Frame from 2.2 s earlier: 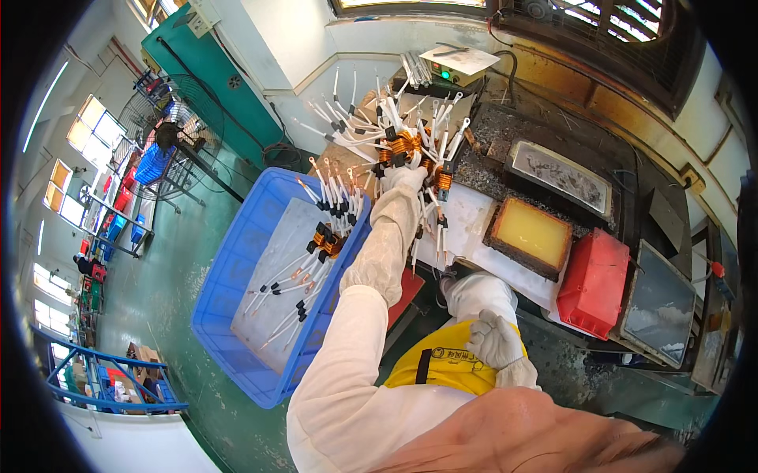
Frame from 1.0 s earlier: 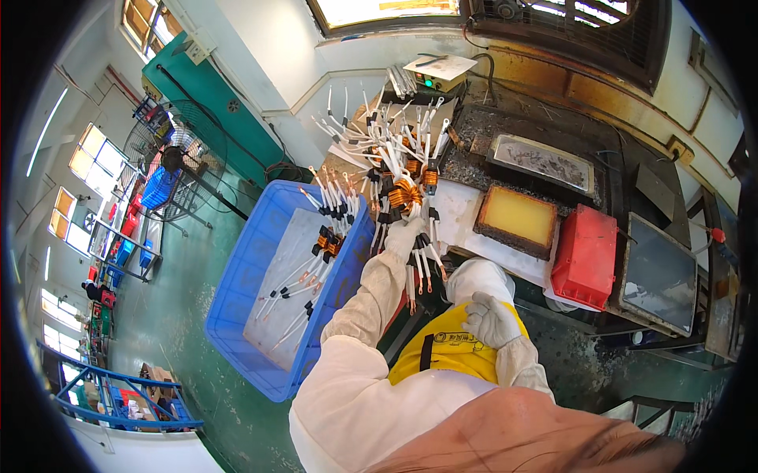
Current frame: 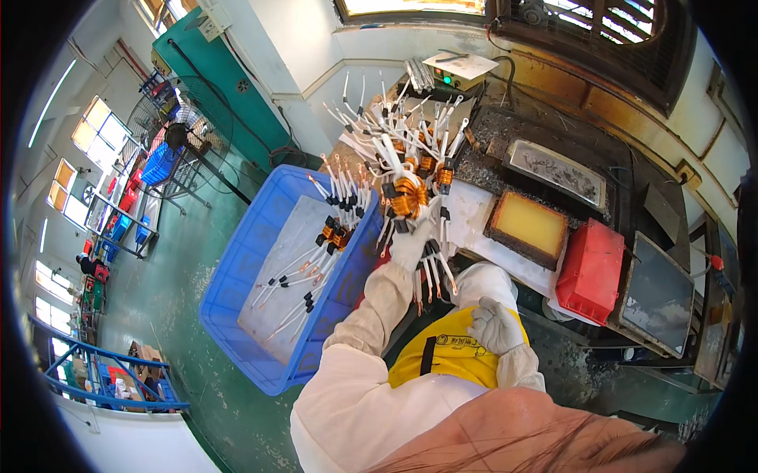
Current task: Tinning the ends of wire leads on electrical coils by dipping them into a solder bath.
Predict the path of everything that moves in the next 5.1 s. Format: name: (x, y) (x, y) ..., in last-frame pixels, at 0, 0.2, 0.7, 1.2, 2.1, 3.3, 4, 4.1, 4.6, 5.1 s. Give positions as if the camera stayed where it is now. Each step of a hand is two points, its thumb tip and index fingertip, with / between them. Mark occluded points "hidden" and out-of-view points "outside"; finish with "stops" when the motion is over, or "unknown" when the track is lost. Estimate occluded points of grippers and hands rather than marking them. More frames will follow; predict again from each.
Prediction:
copper toroidal coil with white leads: (407, 195) (421, 228) (494, 301) (503, 343) (494, 347) (478, 366) (500, 340) (503, 339) (522, 337) (518, 337)
left hand: (431, 220)/(415, 225) (438, 250)/(425, 240) (468, 297)/(474, 282) (476, 334)/(485, 323) (474, 335)/(484, 324) (483, 321)/(484, 308) (491, 292)/(496, 280) (476, 319)/(484, 311) (444, 320)/(451, 308) (450, 311)/(459, 297)
right hand: (498, 302)/(486, 302) (501, 302)/(490, 300) (666, 320)/(648, 283) (627, 359)/(617, 337) (570, 387)/(555, 383) (481, 378)/(489, 359) (503, 350)/(511, 330) (503, 350)/(512, 328) (516, 348)/(532, 325) (514, 346)/(529, 325)

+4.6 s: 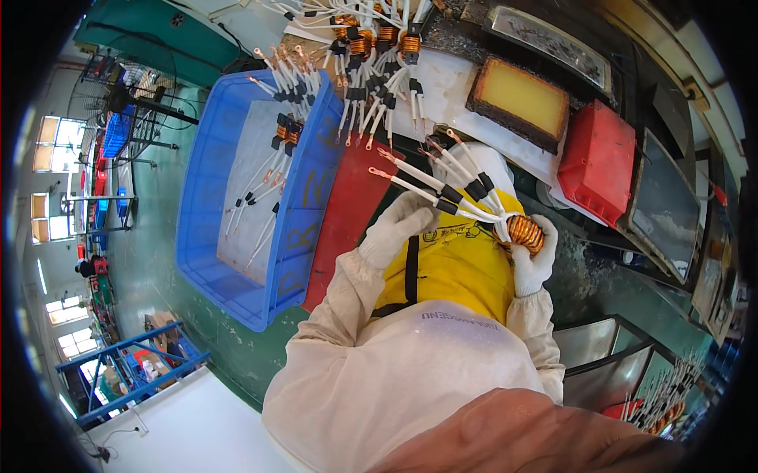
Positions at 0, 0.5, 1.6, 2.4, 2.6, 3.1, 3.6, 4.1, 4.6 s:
left hand: (427, 213)/(435, 197) (433, 201)/(443, 182) (396, 184)/(410, 169) (450, 184)/(467, 169) (428, 179)/(447, 168) (403, 164)/(426, 162) (435, 201)/(449, 191) (416, 186)/(417, 177) (363, 158)/(380, 148)

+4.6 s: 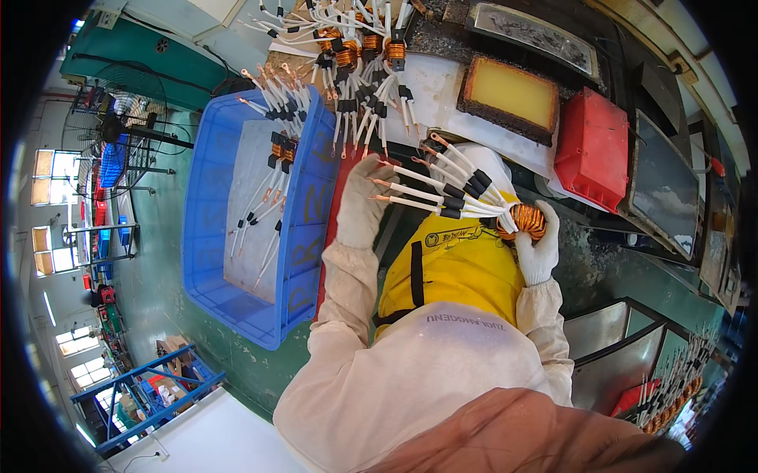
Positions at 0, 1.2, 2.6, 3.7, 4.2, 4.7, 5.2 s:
copper toroidal coil with white leads: (526, 220) (525, 221) (618, 146) (616, 142) stops
left hand: (363, 171)/(378, 160) (372, 184)/(379, 182) (572, 176)/(584, 143) (591, 127)/(593, 118) stops
right hand: (526, 232)/(540, 203) (524, 232)/(537, 205) (621, 158)/(632, 134) (617, 153)/(627, 128) (617, 153)/(627, 129) (620, 153)/(628, 125) (620, 147)/(628, 122)

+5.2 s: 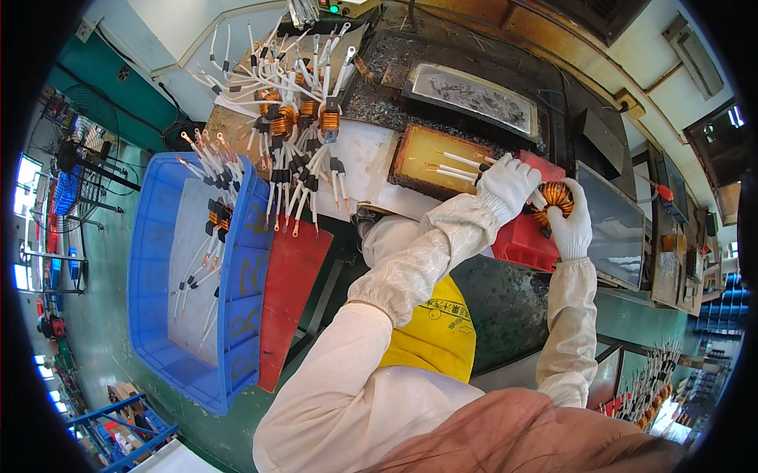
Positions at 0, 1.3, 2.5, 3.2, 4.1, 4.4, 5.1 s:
copper toroidal coil with white leads: (553, 200) (551, 203) (579, 174) (565, 151) (561, 146) (559, 144) (557, 141)
left hand: (527, 185)/(528, 179) (527, 192)/(534, 181) (552, 179)/(565, 184) (546, 158)/(566, 165) stops
right hand: (556, 208)/(565, 180) (553, 213)/(565, 186) (583, 185)/(595, 157) (567, 160)/(578, 136) (563, 154)/(574, 133) (561, 151)/(571, 131) (558, 149)/(568, 129)

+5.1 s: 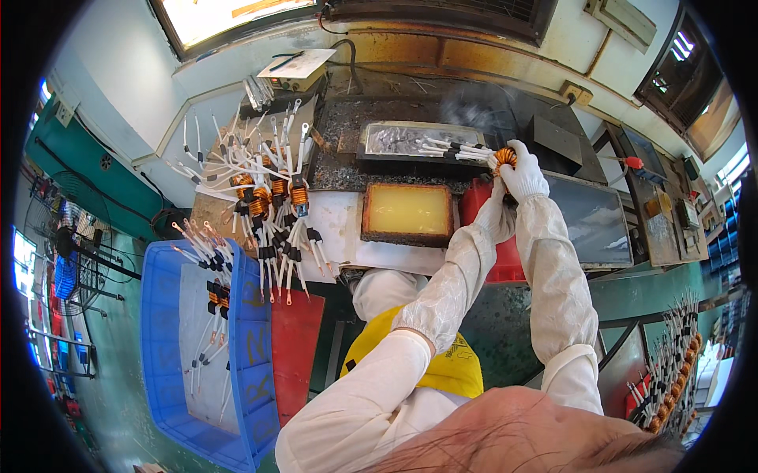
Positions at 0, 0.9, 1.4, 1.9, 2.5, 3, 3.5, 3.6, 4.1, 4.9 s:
copper toroidal coil with white leads: (505, 158) (504, 159) (505, 159) (505, 159) (508, 161) (519, 168) (548, 210) (549, 222) (548, 231) (554, 228)
right hand: (507, 166)/(512, 144) (505, 166)/(513, 144) (505, 166)/(513, 144) (507, 167)/(514, 144) (509, 168)/(516, 145) (520, 176)/(529, 151) (545, 217)/(566, 194) (545, 227)/(568, 205) (543, 235)/(565, 215) (552, 234)/(571, 214)

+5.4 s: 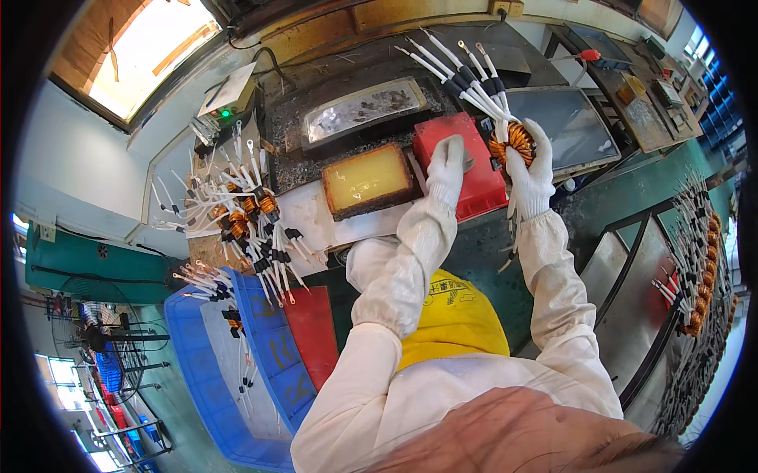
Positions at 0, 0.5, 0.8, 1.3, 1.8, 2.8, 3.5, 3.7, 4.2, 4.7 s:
copper toroidal coil with white leads: (514, 144) (512, 174) (518, 186) (518, 188) (535, 183) (598, 222) (600, 220) (601, 223) stops
left hand: (452, 136)/(461, 135) (475, 214)/(479, 200) (476, 211)/(478, 195) (474, 210)/(478, 195) (470, 206)/(473, 194) (463, 206)/(467, 194) stops
right hand: (511, 149)/(527, 123) (507, 179)/(530, 160) (509, 192)/(537, 179) (507, 191)/(537, 181) (530, 189)/(549, 173) (608, 233)/(607, 211) (608, 226)/(608, 209) stops

